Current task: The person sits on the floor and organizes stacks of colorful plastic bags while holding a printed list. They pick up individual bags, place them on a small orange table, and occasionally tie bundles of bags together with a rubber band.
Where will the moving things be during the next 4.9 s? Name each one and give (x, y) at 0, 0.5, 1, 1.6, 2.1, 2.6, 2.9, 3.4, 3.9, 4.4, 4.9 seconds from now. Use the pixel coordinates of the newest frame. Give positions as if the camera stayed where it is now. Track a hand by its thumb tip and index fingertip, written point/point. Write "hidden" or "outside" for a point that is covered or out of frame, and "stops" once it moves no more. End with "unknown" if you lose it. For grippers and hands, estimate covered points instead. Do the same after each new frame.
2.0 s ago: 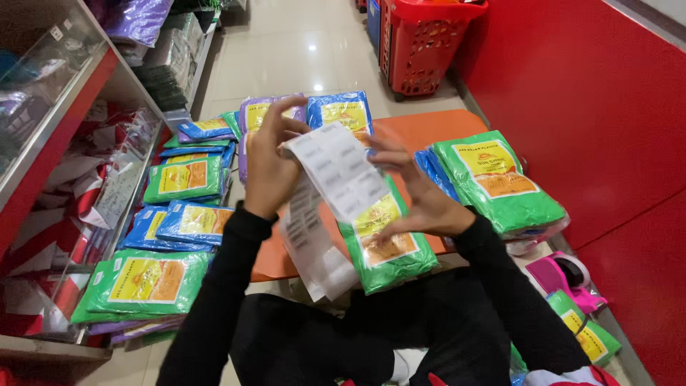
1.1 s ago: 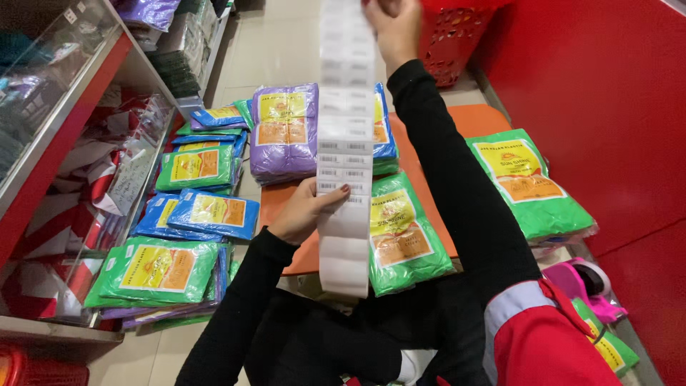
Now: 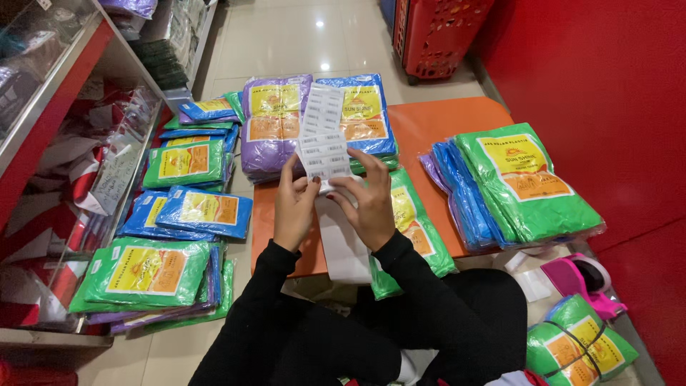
white barcode label strip: (326, 172) (323, 173) (291, 186) (292, 187) (294, 190) (318, 217) (332, 208) (353, 220) (331, 227) (337, 234) (325, 232)
green plastic packet: (413, 234) (413, 234) (413, 234) (413, 234) (395, 243) (357, 100) (359, 111) stops
left hand: (318, 178)/(298, 152) (310, 178)/(294, 156) (273, 195)/(263, 181) (277, 199)/(266, 184) (281, 208)/(268, 192) (306, 248)/(298, 236) (319, 228)/(316, 219) (362, 232)/(356, 215) (345, 253)/(325, 227) (330, 234)/(314, 217) (292, 214)/(271, 202)
right hand: (329, 189)/(334, 183) (320, 217)/(324, 213) (399, 175)/(401, 177) (395, 181)/(402, 172) (391, 228)/(408, 201) (378, 88)/(380, 73) (364, 145)/(364, 131) (382, 243)/(379, 231) (366, 245)/(364, 234) (368, 259)/(364, 255) (507, 235)/(504, 204)

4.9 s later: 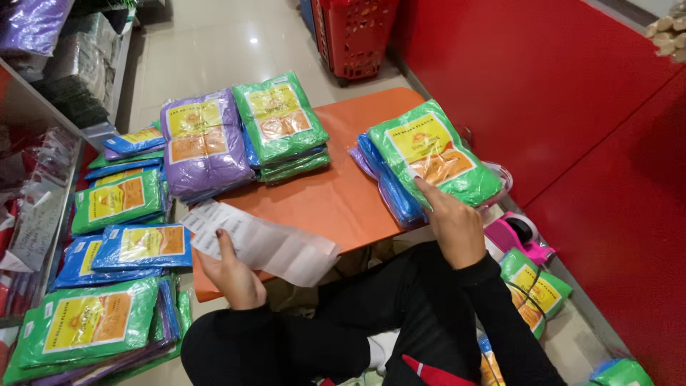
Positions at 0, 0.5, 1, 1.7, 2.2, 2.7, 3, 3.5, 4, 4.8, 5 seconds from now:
white barcode label strip: (255, 241) (198, 282) (233, 261) (226, 247) (228, 249) (208, 271) (172, 273) (196, 259) (253, 215) (322, 208) (319, 208)
green plastic packet: (434, 155) (320, 218) (320, 241) (320, 241) (320, 241) (320, 248) (237, 146) (191, 139) (201, 139) stops
left hand: (215, 230)/(192, 223) (161, 280)/(139, 276) (222, 233)/(196, 231) (206, 229)/(171, 218) (213, 230)/(170, 221) (175, 250)/(131, 240) (147, 264)/(113, 253) (174, 247)/(157, 232) (263, 215)/(238, 188) (324, 216)/(327, 198) (324, 213)/(320, 196)
right hand: (425, 210)/(415, 182) (304, 273)/(284, 263) (316, 212)/(320, 190) (316, 210)/(319, 183) (316, 206)/(315, 185) (320, 217)/(325, 200) (231, 87)/(235, 75) (192, 114)/(187, 97) (284, 224)/(276, 208) (343, 219)/(332, 221) (345, 222)/(339, 225)

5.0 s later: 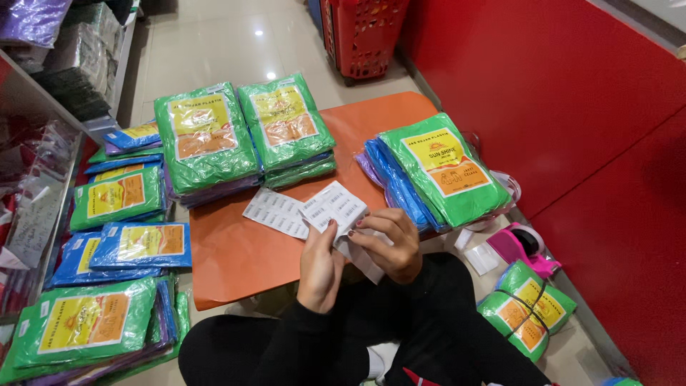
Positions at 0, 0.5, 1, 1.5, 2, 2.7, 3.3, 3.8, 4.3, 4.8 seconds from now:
white barcode label strip: (327, 217) (300, 227) (302, 225) (298, 238) (190, 291) (196, 278) (223, 311) (235, 313) (231, 306) (227, 308)
green plastic packet: (444, 168) (444, 168) (444, 168) (445, 162) (330, 183) (286, 127) (284, 122) stops
green plastic packet: hidden hidden hidden hidden (444, 168) (444, 168) (444, 168) (386, 177) (386, 186) (431, 154)
left hand: (331, 221)/(327, 202) (289, 232)/(274, 207) (296, 234)/(281, 214) (284, 248)/(276, 228) (155, 302)/(117, 283) (171, 284)/(144, 271) (189, 317)/(160, 298) (205, 316)/(178, 293) (209, 313)/(178, 286) (199, 313)/(172, 287)
right hand: (355, 234)/(348, 237) (468, 98)/(472, 93) (425, 131)/(438, 122) (460, 113)/(455, 99) (352, 134)/(336, 119) (257, 142)/(257, 122) (461, 139)/(470, 133) (391, 168)/(415, 129) (392, 235)/(392, 239) (494, 110)/(506, 94)

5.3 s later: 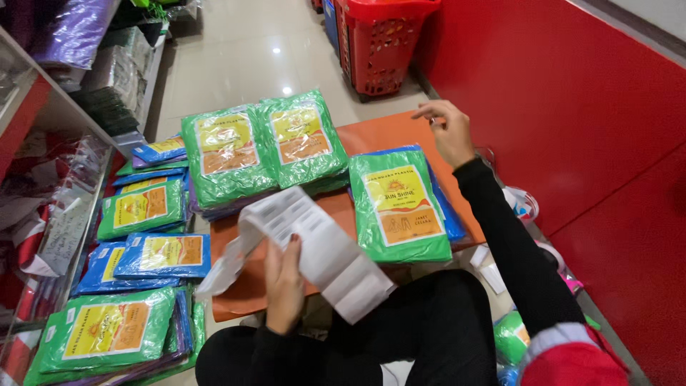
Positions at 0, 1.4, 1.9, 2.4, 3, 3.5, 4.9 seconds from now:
white barcode label strip: (302, 238) (326, 258) (356, 249) (363, 249) (332, 262) (312, 263) (331, 253)
green plastic packet: (399, 206) (399, 206) (399, 206) (405, 210) (360, 121) (288, 132) (297, 128)
left hand: (295, 239)/(287, 218) (295, 234)/(305, 234) (348, 235)/(353, 234) (367, 239)/(379, 240) (326, 264)/(329, 249) (307, 263)/(305, 248) (318, 256)/(317, 238)
right hand: (444, 130)/(416, 117) (385, 205)/(386, 199) (408, 152)/(423, 162) (409, 166)/(414, 154) (386, 117)/(405, 76) (311, 127)/(299, 108) (426, 127)/(426, 129)

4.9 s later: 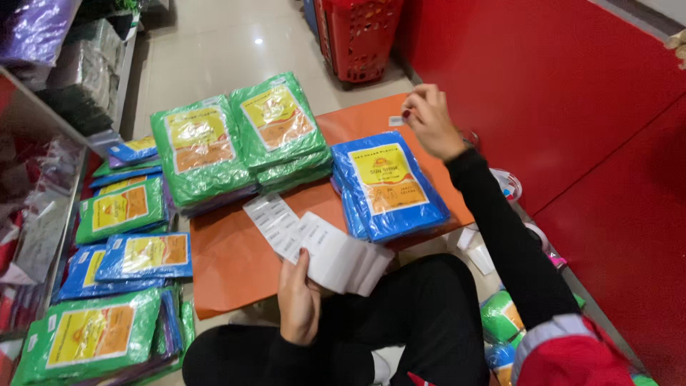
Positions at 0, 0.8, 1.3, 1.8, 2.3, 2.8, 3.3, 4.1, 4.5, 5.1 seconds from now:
white barcode label strip: (316, 247) (320, 246) (316, 261) (301, 274) (294, 276) (273, 281) (300, 243) (317, 243) (309, 249) (309, 250)
blue plastic packet: (388, 184) (388, 184) (388, 184) (393, 187) (280, 101) (192, 145) (199, 142) stops
left hand: (302, 251)/(301, 232) (316, 257)/(312, 241) (307, 272)/(303, 250) (297, 289)/(302, 265) (296, 291)/(305, 272) (267, 294)/(272, 274) (306, 253)/(312, 233) (307, 250)/(321, 233) (293, 250)/(302, 233) (296, 252)/(301, 240)
right hand: (408, 114)/(408, 116) (378, 146)/(392, 135) (412, 135)/(434, 120) (400, 163)/(424, 134) (305, 38)/(331, 16) (201, 114)/(195, 100) (327, 249)/(318, 231) (351, 260)/(347, 257) (422, 131)/(419, 130) (383, 141)/(393, 145)

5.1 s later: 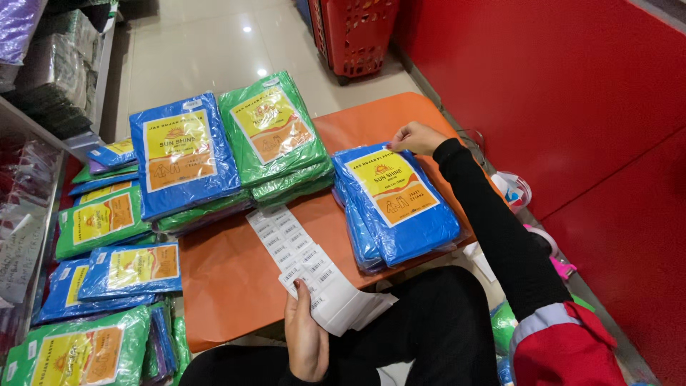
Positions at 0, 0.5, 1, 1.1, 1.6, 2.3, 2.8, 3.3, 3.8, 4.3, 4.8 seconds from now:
white barcode label strip: (311, 277) (313, 295) (308, 300) (315, 298) (346, 304) (343, 288) (345, 285) (308, 303) (294, 312) (310, 297) (319, 302)
blue plastic packet: (396, 198) (396, 198) (366, 91) (303, 46) (272, 116) stops
blue plastic packet: hidden hidden (385, 212) (385, 212) (385, 212) (385, 212) (385, 212) (396, 210) (452, 195) (392, 209) (391, 204)
left hand: (297, 282)/(301, 264) (293, 301)/(303, 276) (297, 321)/(307, 295) (307, 327)/(317, 305) (340, 326)/(354, 307) (334, 291)/(361, 280) (333, 297)/(357, 279) (276, 331)/(294, 301) (268, 342)/(282, 310) (289, 323)/(305, 295) (296, 325)/(310, 301)
right hand: (387, 147)/(397, 151) (422, 138)/(423, 123) (409, 76)/(415, 64) (344, 46)/(356, 28) (292, 153)/(275, 153) (361, 318)/(362, 309) (366, 319)/(371, 316) (418, 255)/(402, 254) (482, 120)/(561, 15) (383, 144)/(380, 97) (423, 152)/(442, 155)

